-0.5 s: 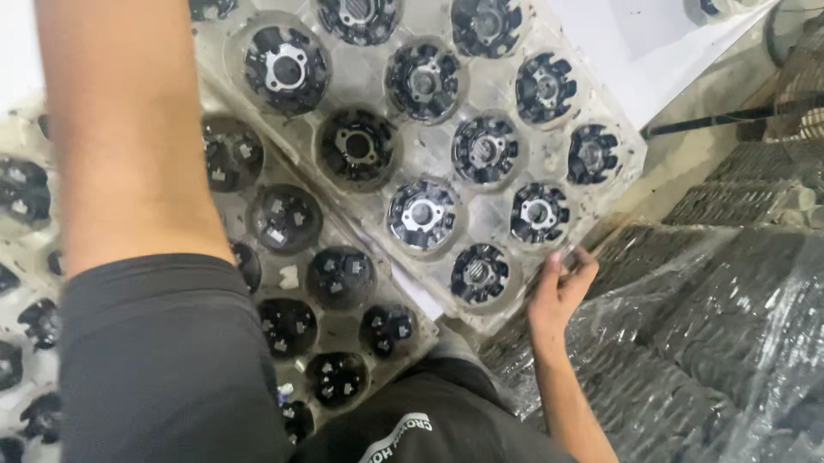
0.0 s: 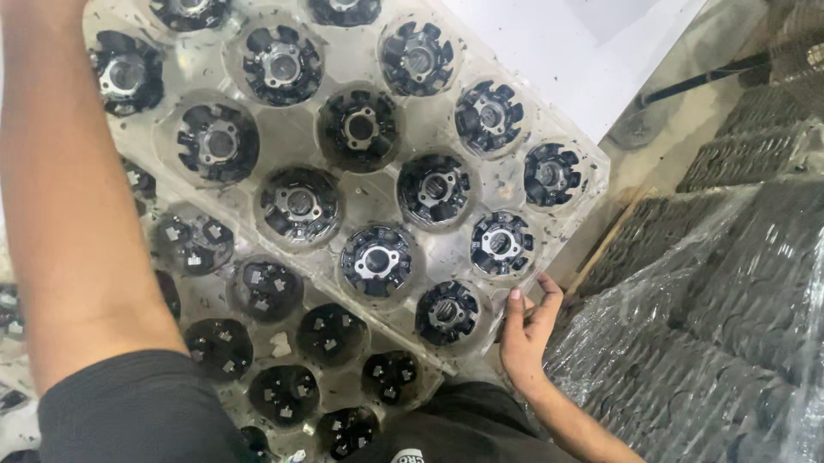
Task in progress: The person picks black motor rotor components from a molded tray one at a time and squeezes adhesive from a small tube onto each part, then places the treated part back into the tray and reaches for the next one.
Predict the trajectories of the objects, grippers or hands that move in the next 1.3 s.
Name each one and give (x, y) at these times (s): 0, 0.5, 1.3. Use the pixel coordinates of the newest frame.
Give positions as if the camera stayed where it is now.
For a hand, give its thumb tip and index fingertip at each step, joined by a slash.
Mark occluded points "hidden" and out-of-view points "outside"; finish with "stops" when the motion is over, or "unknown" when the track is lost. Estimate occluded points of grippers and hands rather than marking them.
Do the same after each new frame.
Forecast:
clear molded plastic tray of black rotors: (357, 129) (344, 135) (324, 130)
right hand: (515, 284)/(538, 263) (487, 308)/(515, 285) (575, 269)/(567, 257)

